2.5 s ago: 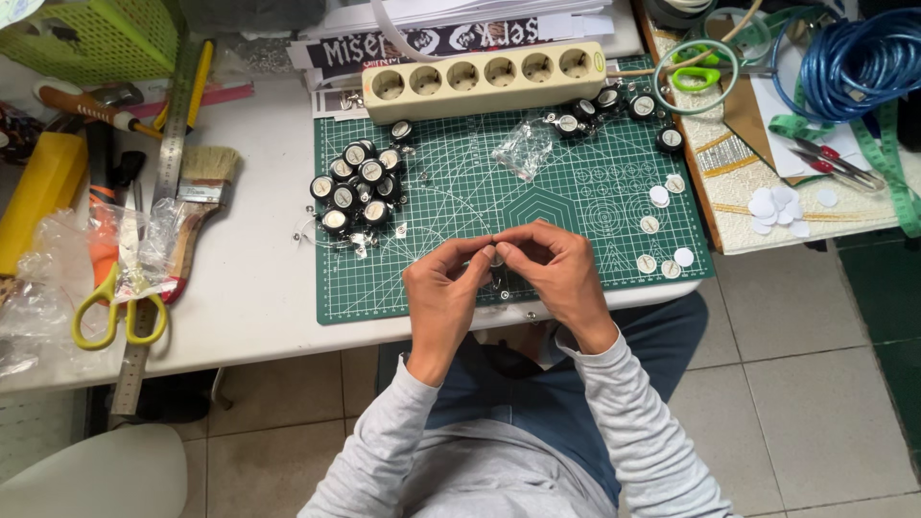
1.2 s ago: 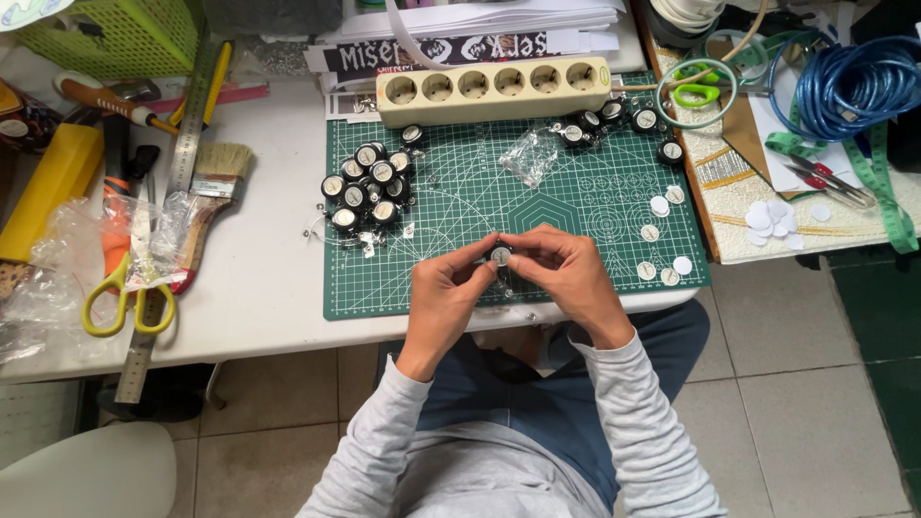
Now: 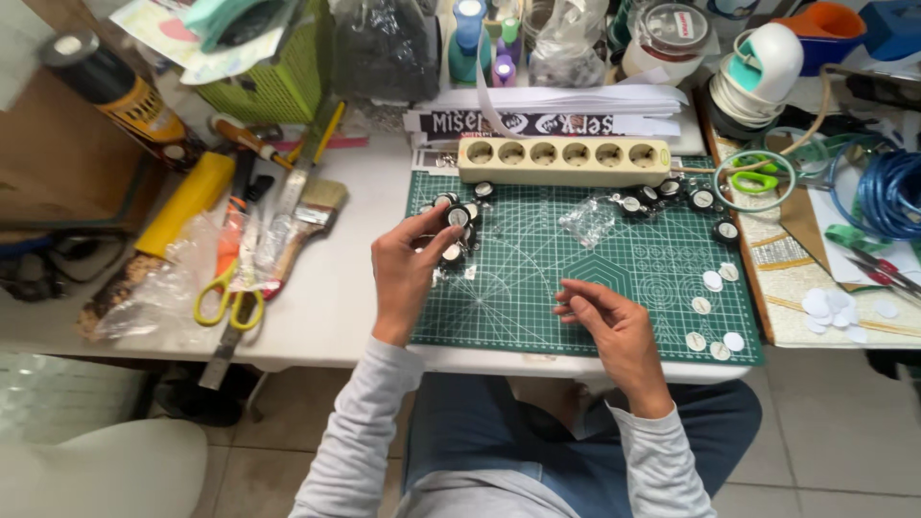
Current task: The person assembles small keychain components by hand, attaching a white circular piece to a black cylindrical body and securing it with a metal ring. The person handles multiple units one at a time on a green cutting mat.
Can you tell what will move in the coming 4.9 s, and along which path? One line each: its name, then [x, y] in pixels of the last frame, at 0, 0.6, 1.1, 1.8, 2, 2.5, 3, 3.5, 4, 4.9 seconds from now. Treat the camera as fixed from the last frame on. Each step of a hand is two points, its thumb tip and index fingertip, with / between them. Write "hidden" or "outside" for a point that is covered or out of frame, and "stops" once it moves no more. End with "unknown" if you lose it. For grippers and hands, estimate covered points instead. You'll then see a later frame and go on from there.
black badge reel with white label: [458, 216] [433, 226] [431, 232] stops
black badge reel with metal clip: [702, 200] [702, 200] [702, 200] [685, 191] [682, 194] [687, 196] [696, 208] [571, 347] [562, 356] [533, 330]
round white sticker: [702, 199] [702, 199] [702, 199] [685, 191] [682, 194] [687, 194] [639, 260] [573, 350] [568, 357] [534, 331]
left hand: [455, 233]/[444, 205] [438, 236]/[426, 216] [432, 238]/[419, 214] [407, 225]/[399, 214] [409, 224]/[403, 214] [406, 222]/[401, 213] [400, 230]/[394, 214] [542, 346]/[560, 331] [537, 356]/[544, 336] [512, 329]/[526, 309]
right hand: [573, 302]/[561, 283] [571, 305]/[557, 290] [569, 321]/[560, 306] [685, 205]/[687, 173] [678, 209]/[678, 172] [680, 212]/[683, 178] [672, 232]/[697, 192] [553, 366]/[582, 331] [541, 370]/[563, 332] [872, 271]/[890, 250]

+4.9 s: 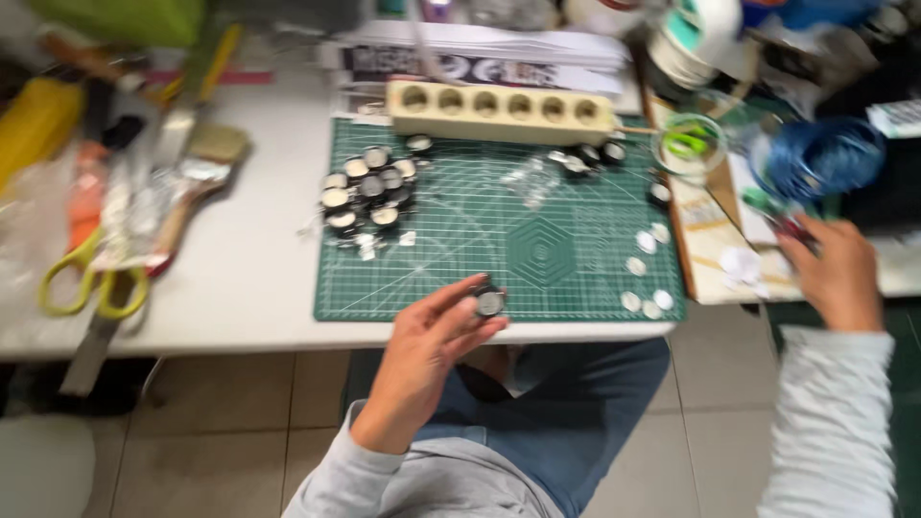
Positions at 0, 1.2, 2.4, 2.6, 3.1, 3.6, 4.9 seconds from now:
black badge reel with metal clip: [488, 302] [539, 348] [547, 362] [548, 366] [550, 368] [550, 370] [541, 375]
red-handled thread snips: [799, 233] [600, 371] [604, 379] [605, 380] [608, 380] [610, 381] [603, 387]
round white sticker: [489, 304] [539, 350] [548, 366] [549, 368] [551, 371] [552, 374] [542, 378]
left hand: [467, 303]/[480, 280] [506, 337]/[539, 323] [516, 349]/[546, 337] [517, 350]/[548, 340] [520, 354]/[549, 341] [524, 360]/[550, 342] [516, 358]/[549, 347]
right hand: [784, 244]/[800, 225] [580, 384]/[578, 338] [581, 383]/[573, 347] [581, 386]/[572, 350] [586, 386]/[578, 352] [584, 381]/[578, 349] [573, 390]/[572, 358]

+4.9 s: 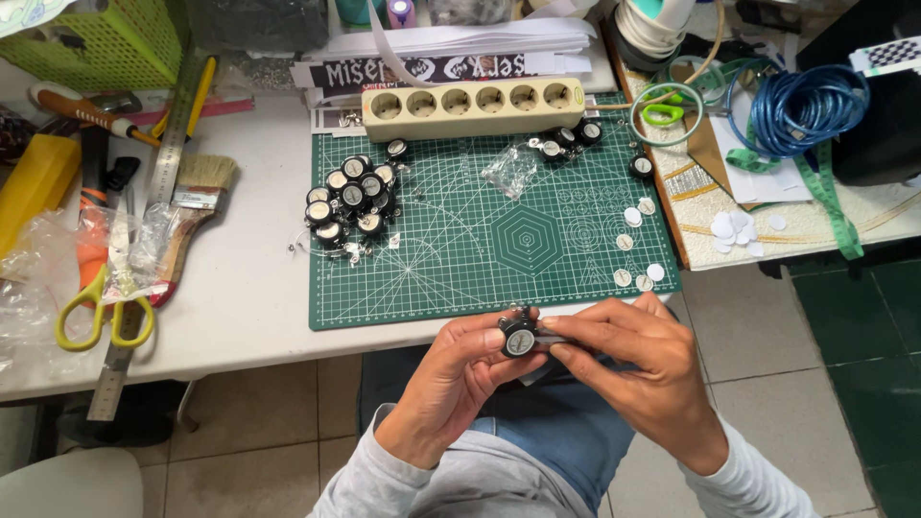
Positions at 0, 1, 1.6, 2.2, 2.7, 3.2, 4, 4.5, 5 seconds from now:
black badge reel with metal clip: [518, 340] [520, 347] [522, 355] [526, 344] [532, 339] stops
red-handled thread snips: [578, 344] [580, 350] [581, 357] [587, 346] [588, 344] [590, 344] [599, 347] [598, 354] [598, 356]
round white sticker: [520, 342] [521, 348] [522, 356] [527, 346] [535, 342] [538, 339] stops
left hand: [499, 331]/[534, 318] [503, 323]/[544, 335] [505, 325]/[544, 344] [507, 334]/[535, 317] [514, 334]/[536, 312] [517, 334]/[539, 307] [517, 334]/[537, 303] [518, 334]/[536, 300] [522, 348]/[534, 303]
right hand: [557, 354]/[550, 322] [568, 366]/[555, 328] [567, 374]/[555, 337] [568, 354]/[564, 321] [567, 347]/[574, 317] [571, 348]/[577, 321] [572, 345]/[576, 324] [585, 350]/[576, 329] [586, 350]/[581, 336]

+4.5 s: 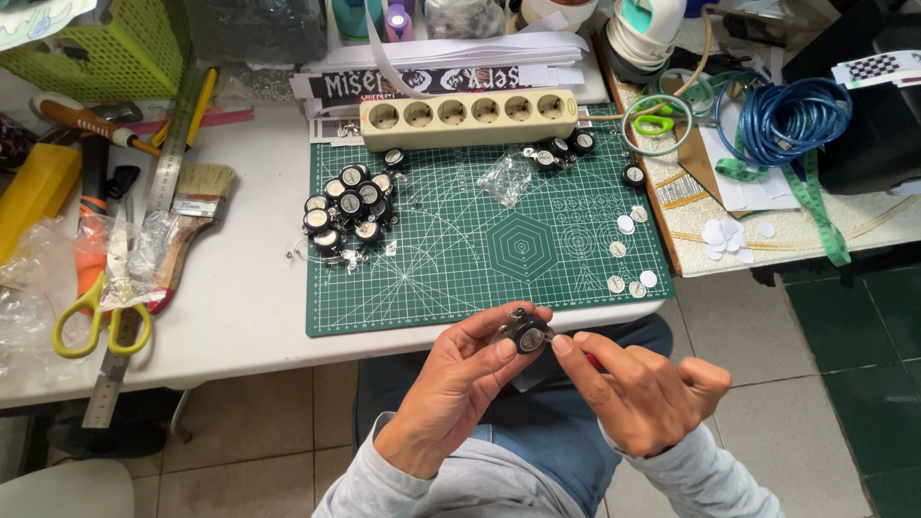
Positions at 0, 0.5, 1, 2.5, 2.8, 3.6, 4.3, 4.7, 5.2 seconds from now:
red-handled thread snips: [590, 358] [589, 361] [614, 389] [605, 377] [604, 369] [593, 383] stops
left hand: [511, 339]/[529, 306] [515, 353]/[527, 309] [516, 365]/[525, 311] [520, 377]/[533, 327] [519, 381]/[533, 330] [516, 381]/[531, 329] [515, 369]/[526, 318] stops
right hand: [577, 355]/[568, 334] [578, 355]/[573, 341] [539, 379]/[563, 323] [541, 364]/[549, 341] [540, 360]/[549, 342] [536, 359]/[551, 345] [533, 352]/[549, 342] stops

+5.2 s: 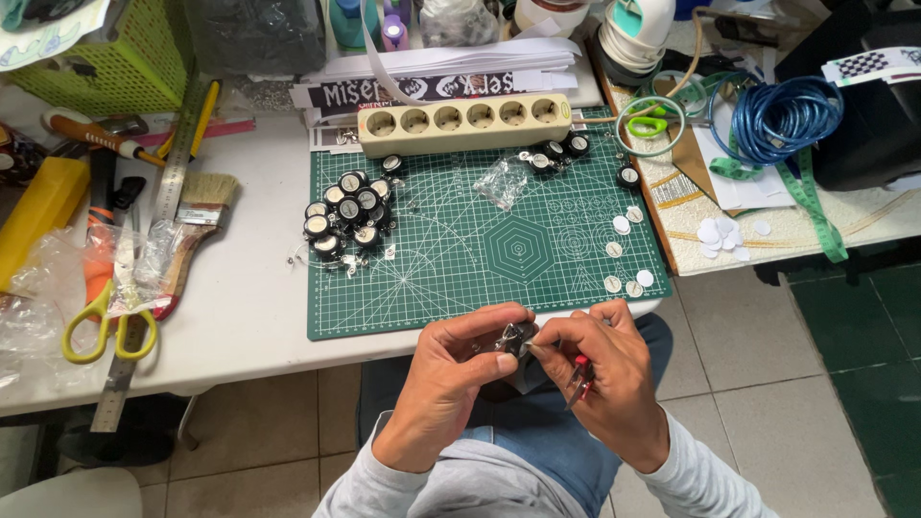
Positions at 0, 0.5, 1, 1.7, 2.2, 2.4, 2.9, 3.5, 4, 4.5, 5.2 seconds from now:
red-handled thread snips: [581, 377] [583, 375] [584, 374] [587, 358] [595, 356] [595, 353] [594, 349] [595, 350] stops
round white sticker: [525, 345] [527, 343] [529, 341] [535, 323] [530, 332] [528, 333] [523, 336] stops
right hand: [527, 348]/[543, 338] [529, 346]/[544, 337] [530, 346]/[544, 337] [537, 336]/[544, 323] [537, 341]/[545, 325] [540, 343]/[544, 323] [541, 338]/[559, 313] [541, 342]/[566, 316] stops

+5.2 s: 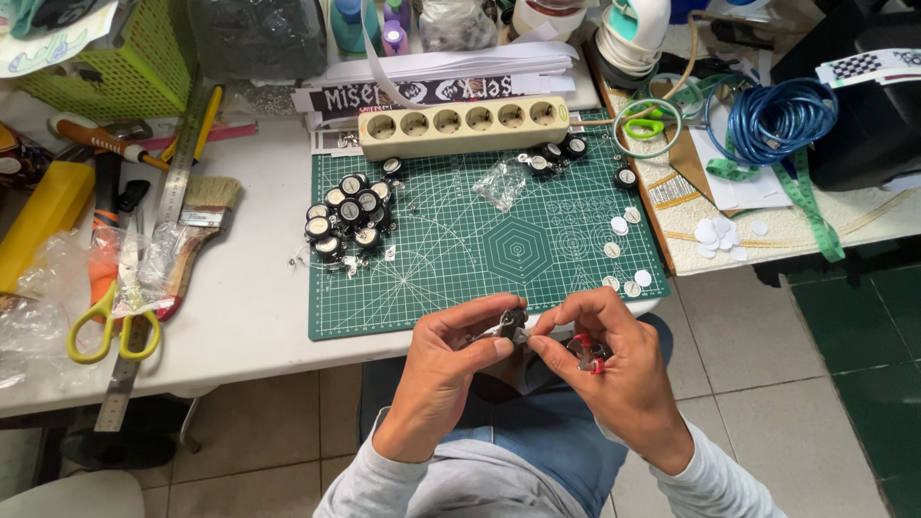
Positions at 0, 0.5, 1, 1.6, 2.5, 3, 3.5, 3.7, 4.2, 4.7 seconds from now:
black badge reel with metal clip: [512, 324] [512, 324] [511, 321] [508, 323] [508, 321] [508, 319] [506, 317] [505, 318] [488, 303] [493, 297]
red-handled thread snips: [589, 353] [590, 352] [590, 349] [587, 354] [588, 355] [590, 352] [590, 351] [589, 353] [611, 345] [620, 324]
round white sticker: [521, 335] [521, 336] [521, 335] [519, 338] [519, 338] [521, 336] [519, 335] [519, 337] [531, 333] [541, 270]
right hand: [537, 342]/[559, 318] [538, 343]/[559, 319] [537, 343]/[558, 317] [536, 344]/[558, 319] [537, 346]/[557, 319] [537, 345]/[558, 321] [538, 343]/[560, 319] [535, 344]/[557, 319] [551, 340]/[572, 313] [570, 317]/[564, 295]

